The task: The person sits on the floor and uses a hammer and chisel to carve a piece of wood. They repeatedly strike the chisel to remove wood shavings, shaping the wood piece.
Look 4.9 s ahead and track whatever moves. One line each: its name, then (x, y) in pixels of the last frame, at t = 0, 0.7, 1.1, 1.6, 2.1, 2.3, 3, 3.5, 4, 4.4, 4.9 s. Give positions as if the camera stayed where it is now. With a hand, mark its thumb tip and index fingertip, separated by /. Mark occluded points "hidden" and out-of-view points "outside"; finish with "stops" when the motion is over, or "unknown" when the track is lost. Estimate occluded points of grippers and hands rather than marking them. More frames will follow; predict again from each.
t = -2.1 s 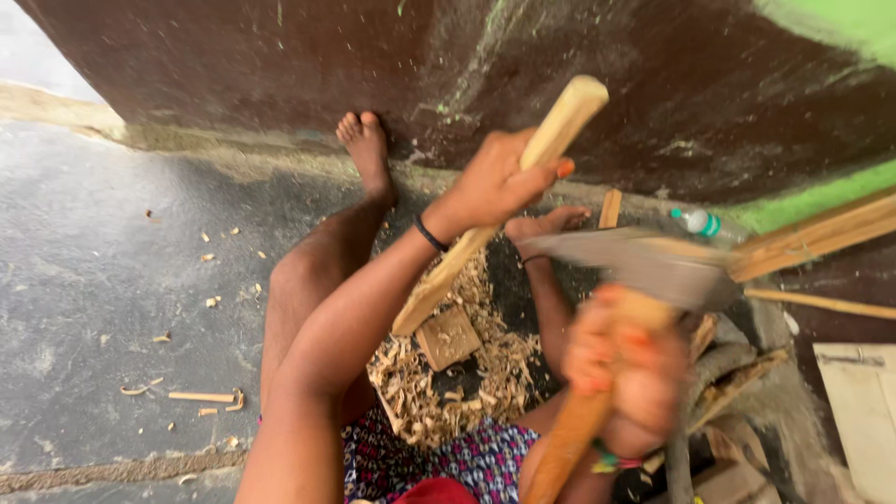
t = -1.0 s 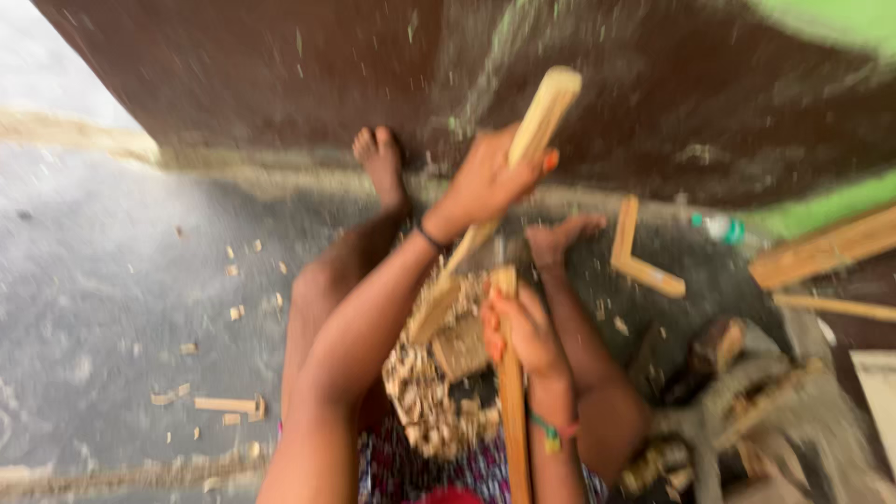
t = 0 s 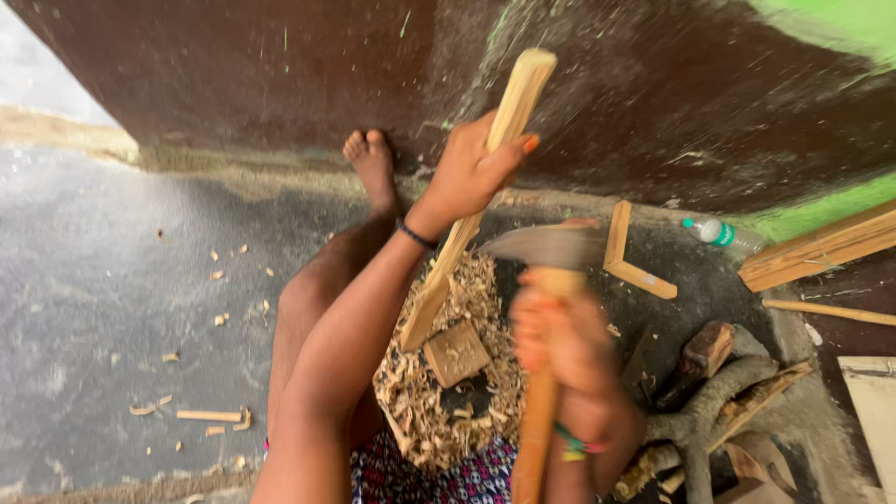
long pale wooden stick: (473, 207) (478, 194) (473, 191) (463, 162) (472, 218) (466, 210) (476, 218) (477, 204) (477, 216) (480, 208) (467, 220)
wooden-handled adze hammer: (550, 329) (500, 327) (738, 391) (498, 324) (523, 322) (505, 323) (499, 336) (726, 392) (492, 339) (666, 389) (485, 339)
left hand: (523, 141)/(520, 139) (523, 132)/(520, 136) (529, 118)/(522, 123) (513, 82)/(510, 81) (536, 146)/(530, 148) (515, 132)/(514, 133) (535, 137)/(525, 146) (536, 134)/(530, 136) (536, 149)/(525, 156) (540, 143)/(543, 136) (530, 142)/(532, 120)
right hand: (542, 297)/(527, 284) (485, 281)/(476, 285) (733, 357)/(698, 340) (492, 319)/(482, 307) (510, 276)/(496, 271) (495, 281)/(483, 277) (488, 290)/(479, 294) (711, 334)/(697, 321) (477, 303)/(473, 308) (627, 327)/(601, 326) (479, 304)/(469, 302)

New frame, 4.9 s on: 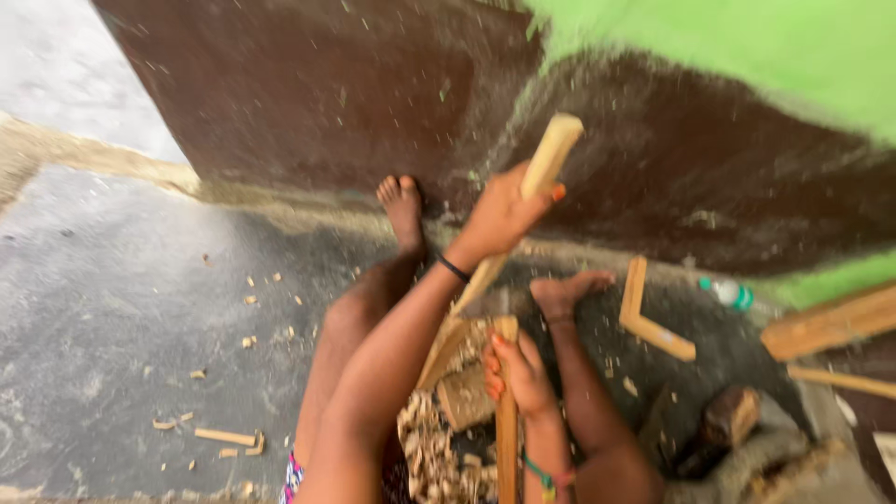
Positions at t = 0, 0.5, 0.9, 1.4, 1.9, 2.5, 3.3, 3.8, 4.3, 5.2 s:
long pale wooden stick: (493, 260) (493, 253) (500, 257) (501, 251) (511, 255) (510, 258) (505, 254) stops
wooden-handled adze hammer: (505, 378) (508, 369) (514, 367) (529, 378) (519, 383) (502, 401) (564, 385) (500, 394) (516, 386) (516, 389)
left hand: (553, 193)/(555, 174) (555, 181)/(554, 177) (563, 196)/(575, 174) (562, 190)/(560, 181) (578, 203)/(577, 186) (575, 210)/(572, 205) (557, 216)/(558, 208) (556, 206)/(544, 204) (548, 196)/(541, 189) (549, 209)/(546, 206)
right hand: (501, 342)/(491, 341) (497, 338)/(493, 327) (501, 341)/(497, 327) (534, 344)/(518, 337) (494, 353)/(493, 339) (477, 371)/(480, 371) (565, 352)/(540, 338) (486, 348)/(485, 347) (494, 345)/(497, 341) (502, 345)/(501, 352)

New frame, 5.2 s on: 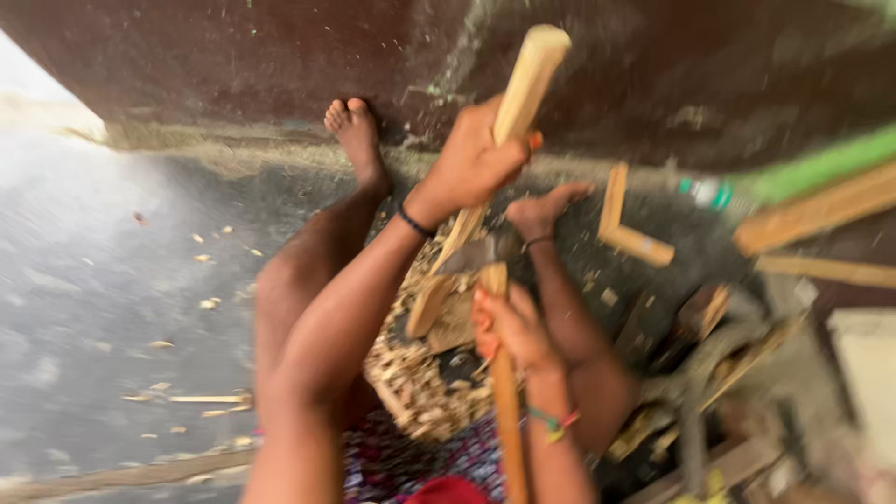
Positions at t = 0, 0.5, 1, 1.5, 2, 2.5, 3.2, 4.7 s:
long pale wooden stick: (477, 196) (476, 204) (482, 209) (489, 221) (485, 211) (488, 208) (485, 202) (480, 207)
wooden-handled adze hammer: (498, 339) (622, 360) (525, 350) (492, 365) (625, 402) (479, 402) (479, 376) (527, 359)
left hand: (527, 143)/(523, 138) (533, 146)/(527, 143) (533, 165)/(525, 165) (568, 192)/(548, 179) (533, 172)/(528, 169) (530, 163)/(532, 158) (535, 149)/(535, 140) (517, 160)/(529, 147)
right hand: (480, 295)/(480, 303) (628, 340)/(601, 316) (503, 318)/(500, 316) (470, 330)/(468, 334) (619, 392)/(599, 358) (458, 362)/(456, 367) (458, 331)/(457, 338) (507, 321)/(505, 330)

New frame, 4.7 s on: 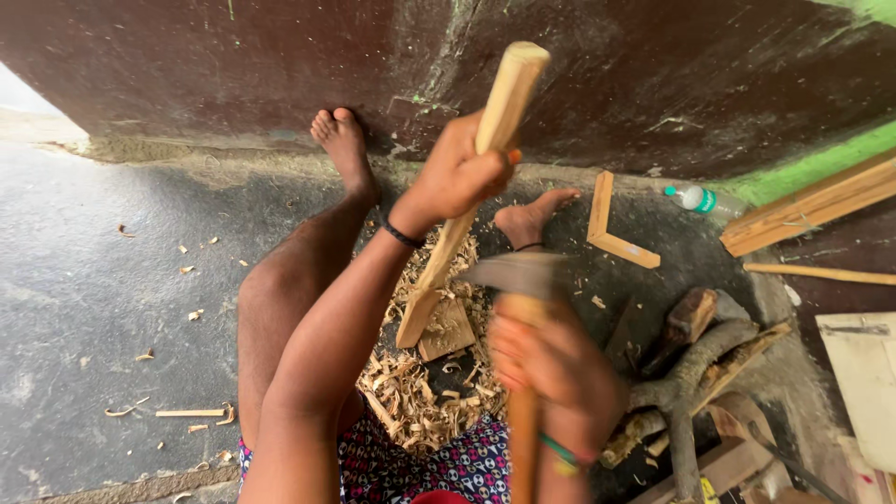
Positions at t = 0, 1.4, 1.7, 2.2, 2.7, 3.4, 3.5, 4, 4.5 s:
wooden-handled adze hammer: (522, 357) (602, 360) (583, 358) (611, 363) (504, 337) (498, 333) (513, 334) (514, 331) (636, 353)
left hand: (499, 158)/(511, 144) (510, 151)/(486, 156) (499, 149)/(476, 158) (515, 144)/(500, 145) (523, 151)/(513, 142) (524, 145)/(522, 121) (532, 149)/(520, 143) (526, 153)/(530, 135) (537, 154)/(524, 154)
right hand: (499, 320)/(499, 329) (604, 333)/(592, 303) (582, 331)/(568, 303) (626, 346)/(595, 306) (479, 287)/(475, 288) (481, 291)/(472, 290) (499, 290)/(489, 286) (502, 284)/(492, 281) (652, 326)/(620, 289)

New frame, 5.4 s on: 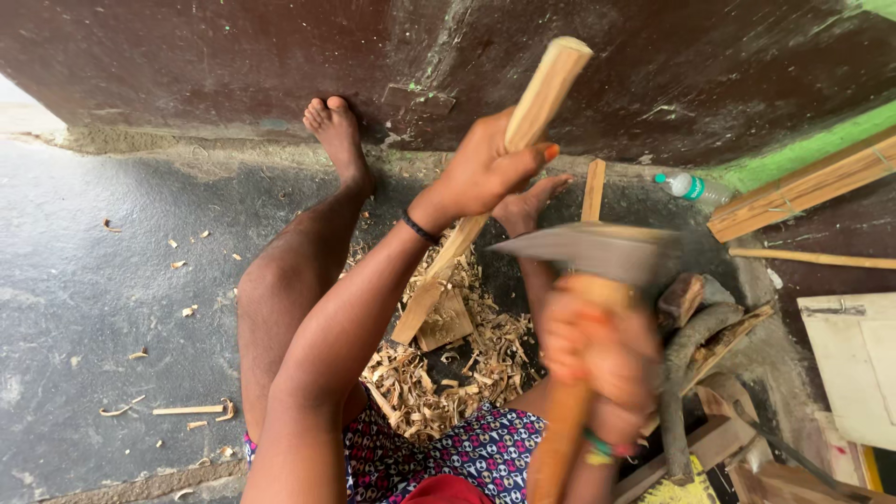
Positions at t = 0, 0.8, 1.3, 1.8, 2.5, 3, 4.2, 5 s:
long pale wooden stick: (480, 203) (480, 209) (473, 207) (468, 208) (471, 201) (444, 172) (471, 202) (469, 200)
wooden-handled adze hammer: (584, 343) (563, 340) (606, 340) (493, 333) (483, 342) (567, 357) (587, 349) (600, 355)
left hand: (547, 152)/(544, 137) (541, 155)/(531, 156) (529, 156)/(519, 158) (520, 152)/(509, 152) (527, 143)/(522, 144) (493, 105)/(486, 111) (532, 154)/(525, 153) (530, 155)/(519, 157)
right hand: (585, 301)/(562, 290) (565, 300)/(547, 287) (615, 309)/(586, 280) (471, 293)/(468, 295) (469, 296)/(468, 300) (568, 327)/(552, 307) (590, 318)/(566, 300) (598, 318)/(566, 299)

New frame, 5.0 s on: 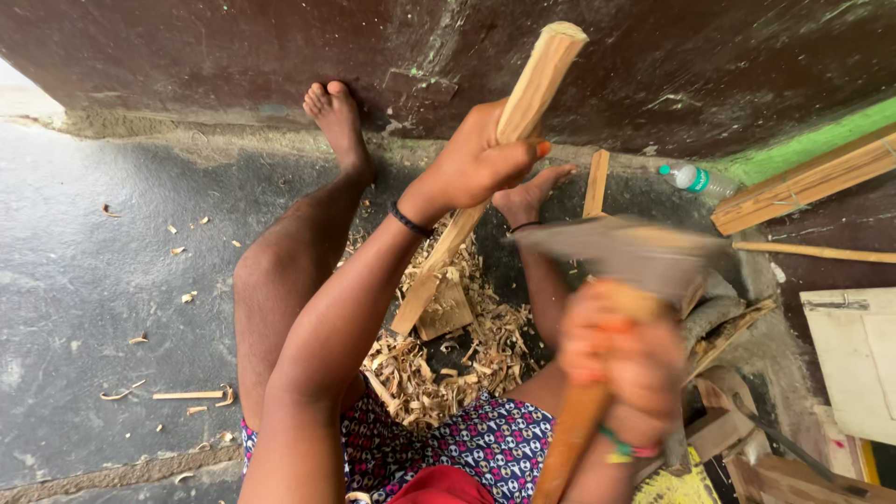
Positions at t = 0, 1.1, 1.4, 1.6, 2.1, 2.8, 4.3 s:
long pale wooden stick: (476, 193) (465, 165) (459, 197) (479, 194) (454, 198) (481, 188) (462, 185)
wooden-handled adze hammer: (605, 350) (478, 381) (587, 352) (557, 335) (555, 340) (536, 339) (491, 340)
left hand: (539, 148)/(527, 149) (514, 136)/(508, 127) (510, 138)/(500, 143) (542, 143)/(531, 142) (506, 149)/(506, 156) (535, 144)/(520, 151) (496, 147)/(496, 151)
right hand: (604, 313)/(571, 294) (451, 352)/(455, 349) (584, 322)/(563, 303) (543, 301)/(526, 291) (539, 302)/(527, 287) (520, 301)/(512, 294) (468, 298)/(466, 301)

